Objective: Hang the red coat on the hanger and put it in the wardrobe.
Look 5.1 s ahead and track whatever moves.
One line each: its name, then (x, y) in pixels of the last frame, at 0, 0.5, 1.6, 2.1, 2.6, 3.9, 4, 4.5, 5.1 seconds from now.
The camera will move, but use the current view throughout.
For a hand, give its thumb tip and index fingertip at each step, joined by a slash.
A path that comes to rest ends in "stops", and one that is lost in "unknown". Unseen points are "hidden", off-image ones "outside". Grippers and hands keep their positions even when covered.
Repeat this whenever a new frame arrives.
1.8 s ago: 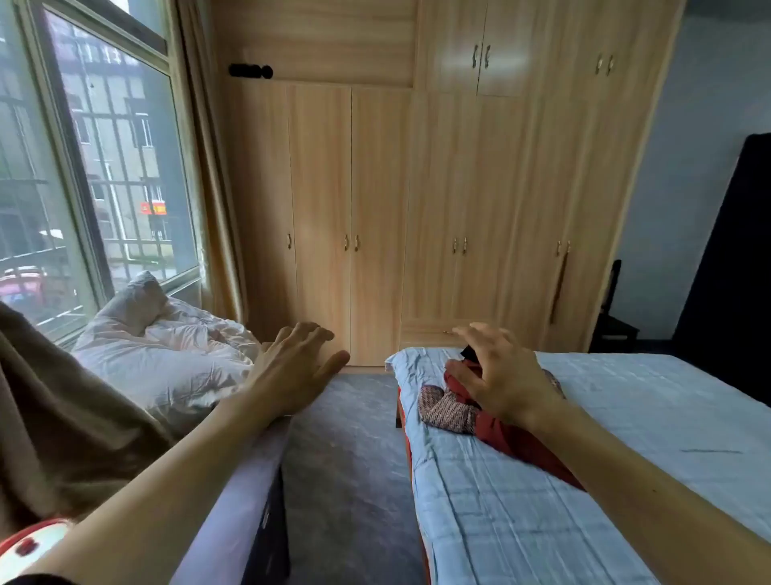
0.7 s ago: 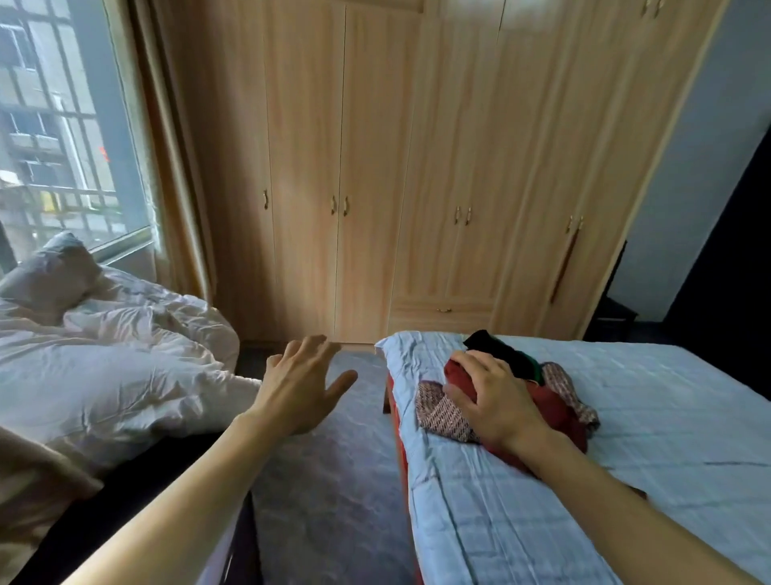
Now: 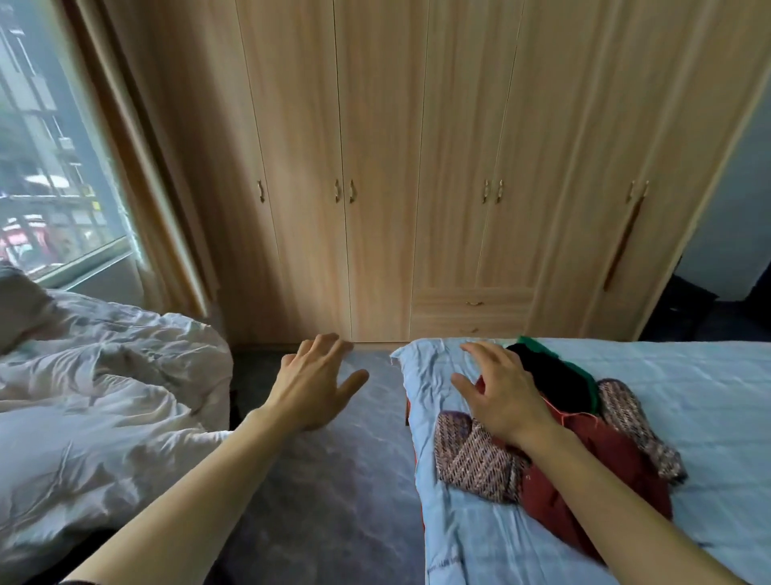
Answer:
red coat with black dashes: (599, 464) (599, 464) (599, 464) (599, 464) (599, 464) (546, 454) (550, 447) (551, 389) (574, 351)
orange wire hanger: (564, 414) (564, 414) (564, 414) (564, 414) (564, 414) (555, 416) (563, 410) (624, 350) (649, 273)
left hand: (369, 369)/(353, 342) (382, 318)/(374, 303) (493, 279)/(496, 276) (541, 332)/(550, 334) (530, 374)/(545, 378) (513, 382)/(531, 385) (524, 378)/(540, 379) (581, 317)/(592, 317) (592, 250)/(603, 249)
right hand: (455, 372)/(465, 341) (444, 331)/(456, 314) (532, 291)/(547, 292) (578, 349)/(599, 363) (566, 423)/(574, 425) (552, 455)/(563, 447) (563, 448)/(573, 443) (629, 382)/(633, 376) (654, 304)/(656, 300)

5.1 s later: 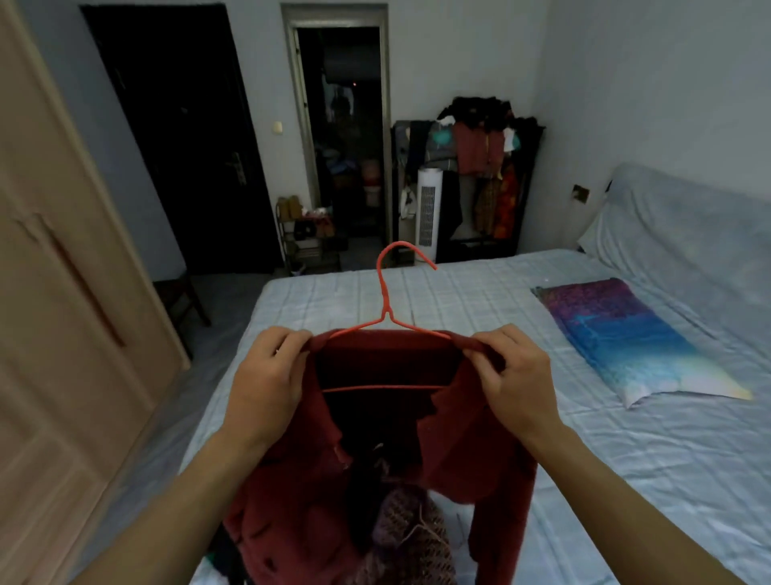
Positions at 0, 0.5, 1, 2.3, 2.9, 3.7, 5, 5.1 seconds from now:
red coat with black dashes: (379, 458) (362, 401) (322, 374) (341, 415) (357, 420) (335, 443) (326, 456) (330, 454)
orange wire hanger: (388, 320) (359, 199) (325, 180) (345, 243) (370, 264) (346, 287) (338, 305) (350, 298)
left hand: (303, 350)/(305, 336) (242, 242)/(247, 227) (198, 220)/(205, 202) (234, 284)/(239, 269) (262, 300)/(273, 288) (277, 311)/(280, 307) (309, 340)/(306, 324) (278, 344)/(276, 321)
right hand: (472, 348)/(471, 342) (470, 234)/(468, 228) (427, 220)/(424, 211) (429, 257)/(418, 255) (400, 273)/(391, 268) (375, 304)/(369, 299) (338, 339)/(316, 319) (347, 330)/(328, 311)

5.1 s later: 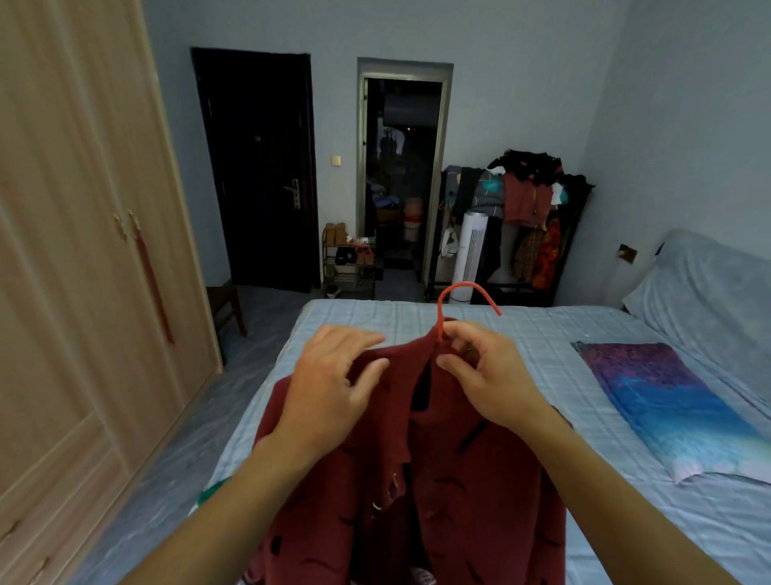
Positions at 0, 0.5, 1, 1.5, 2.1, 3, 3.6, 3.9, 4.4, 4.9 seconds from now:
red coat with black dashes: (410, 470) (408, 457) (412, 467) (411, 478) (347, 469) outside hidden hidden hidden hidden
orange wire hanger: (441, 328) (453, 314) (435, 317) (418, 322) (338, 331) outside hidden hidden hidden hidden
left hand: (385, 360)/(383, 339) (318, 368)/(319, 368) (407, 350)/(416, 331) (427, 346)/(426, 339) (348, 351)/(337, 362) outside unknown
right hand: (440, 356)/(429, 337) (450, 342)/(440, 322) (434, 345)/(427, 317) (420, 350)/(421, 314) (378, 367)/(376, 352) outside unknown

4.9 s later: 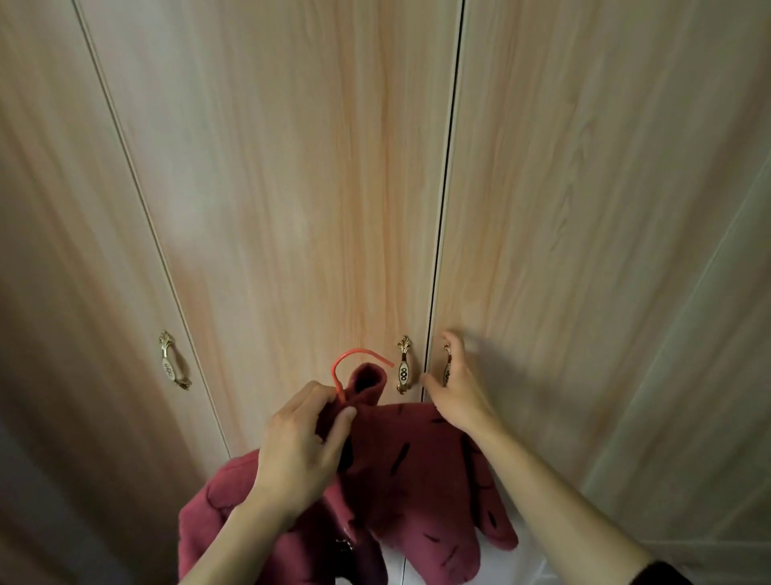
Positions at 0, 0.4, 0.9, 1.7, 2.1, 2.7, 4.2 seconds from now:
red coat with black dashes: (355, 495) (296, 533) outside outside outside outside (393, 557)
orange wire hanger: (340, 388) (312, 422) (355, 476) outside outside outside (457, 443)
wooden wardrobe door with brass handle: (566, 277) (575, 289) (673, 303) outside outside outside outside
left hand: (349, 408)/(337, 417) (315, 443)/(303, 447) (357, 505)/(344, 504) outside outside outside (399, 384)/(400, 368)
right hand: (421, 375)/(439, 329) (424, 403)/(425, 343) (495, 503)/(501, 473) outside outside outside (443, 474)/(453, 463)

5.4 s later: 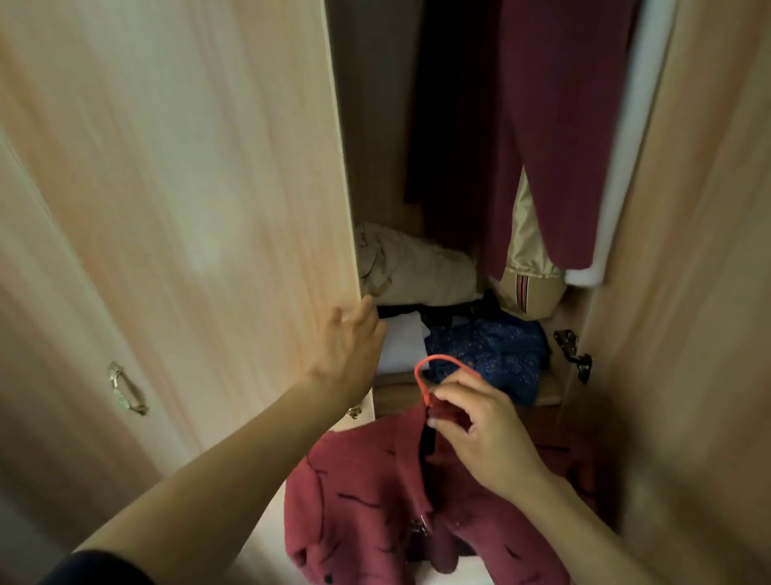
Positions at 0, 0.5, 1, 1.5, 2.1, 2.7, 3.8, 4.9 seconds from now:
red coat with black dashes: (422, 501) outside outside outside outside outside (233, 278) (218, 24)
orange wire hanger: (425, 393) (371, 570) outside outside outside outside (174, 78) outside
wooden wardrobe door with brass handle: (223, 253) outside hidden outside outside stops
left hand: (366, 354)/(376, 323) (290, 487)/(316, 428) outside outside outside outside (139, 155)/(141, 137) outside
right hand: (427, 422)/(425, 404) outside outside outside outside outside/(187, 571) (320, 147)/(315, 143) outside

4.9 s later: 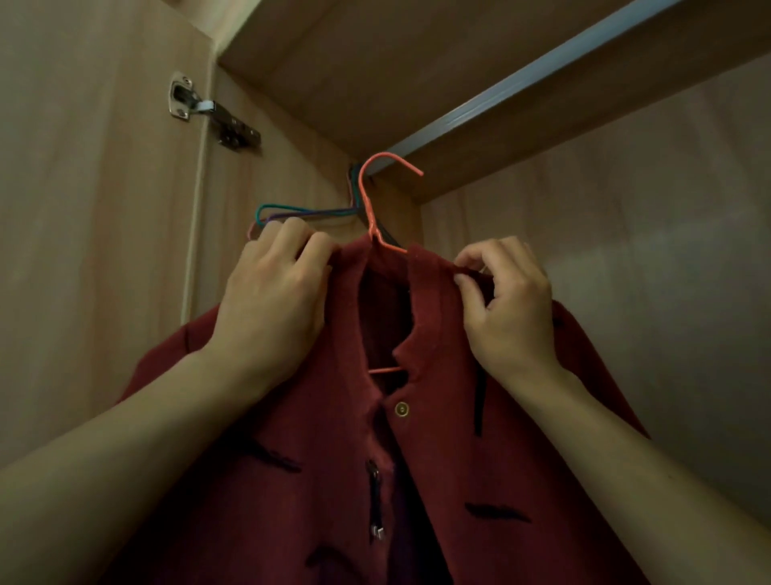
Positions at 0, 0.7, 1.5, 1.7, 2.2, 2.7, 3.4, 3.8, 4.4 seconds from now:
red coat with black dashes: (379, 434) (374, 301) (383, 299) (378, 304) (359, 422) stops
orange wire hanger: (373, 229) (368, 187) (377, 191) (376, 195) (378, 204) stops
left hand: (323, 262)/(322, 255) (342, 202)/(344, 195) (358, 203)/(364, 198) (349, 210)/(354, 203) (360, 320)/(354, 265) (356, 367)/(353, 316) (342, 495)/(353, 425) outside/(359, 506) outside
right hand: (462, 275)/(457, 268) (417, 223)/(416, 216) (412, 229)/(412, 225) (408, 232)/(410, 225) (402, 312)/(422, 286) (391, 370)/(406, 342) (412, 453)/(408, 436) (447, 485)/(446, 465) (487, 577)/(493, 530)

